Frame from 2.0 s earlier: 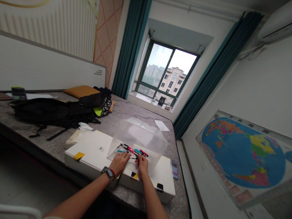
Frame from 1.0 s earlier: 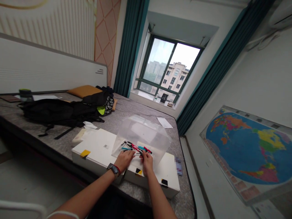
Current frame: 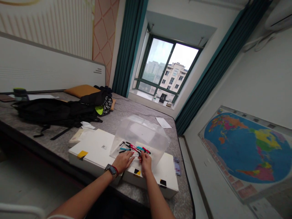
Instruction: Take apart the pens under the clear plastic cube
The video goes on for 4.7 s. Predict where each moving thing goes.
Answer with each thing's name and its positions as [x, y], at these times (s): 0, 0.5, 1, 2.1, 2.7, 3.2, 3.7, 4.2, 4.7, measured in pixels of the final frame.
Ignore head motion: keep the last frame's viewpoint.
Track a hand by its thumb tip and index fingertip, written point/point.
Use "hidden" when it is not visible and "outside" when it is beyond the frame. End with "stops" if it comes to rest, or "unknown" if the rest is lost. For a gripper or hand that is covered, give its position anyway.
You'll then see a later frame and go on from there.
white pen with black ends: [136, 156] [135, 153] [136, 155] [134, 147] [131, 148] [131, 149] [129, 150] [131, 149] [129, 150]
left hand: [133, 157]/[135, 154] [132, 155]/[133, 155] [133, 156]/[133, 154] [129, 157]/[136, 149] [129, 157]/[136, 146] [131, 156]/[136, 150] stops
right hand: [143, 151]/[141, 156] [144, 151]/[141, 156] [144, 151]/[143, 154] [141, 152]/[139, 155] [138, 152]/[135, 157] [136, 155]/[136, 158] stops

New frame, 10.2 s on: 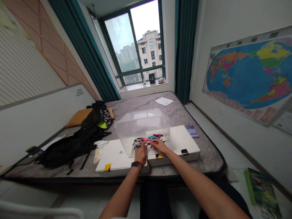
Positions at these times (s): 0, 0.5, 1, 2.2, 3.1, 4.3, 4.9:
white pen with black ends: [142, 145] [142, 146] [140, 145] [135, 146] [136, 146] [135, 146] [137, 143]
red and white pen: [145, 139] [145, 139] [146, 143] [145, 145] stops
left hand: [146, 146]/[147, 140] [146, 146]/[147, 141] [146, 145]/[145, 143] [141, 144]/[140, 141] [143, 144]/[142, 142] [142, 144]/[141, 142] [142, 147]/[144, 143]
right hand: [150, 143]/[150, 144] [151, 143]/[150, 145] [151, 144]/[152, 143] [156, 138]/[156, 135] [154, 140]/[156, 133] [154, 140]/[156, 139] [153, 140]/[154, 142]

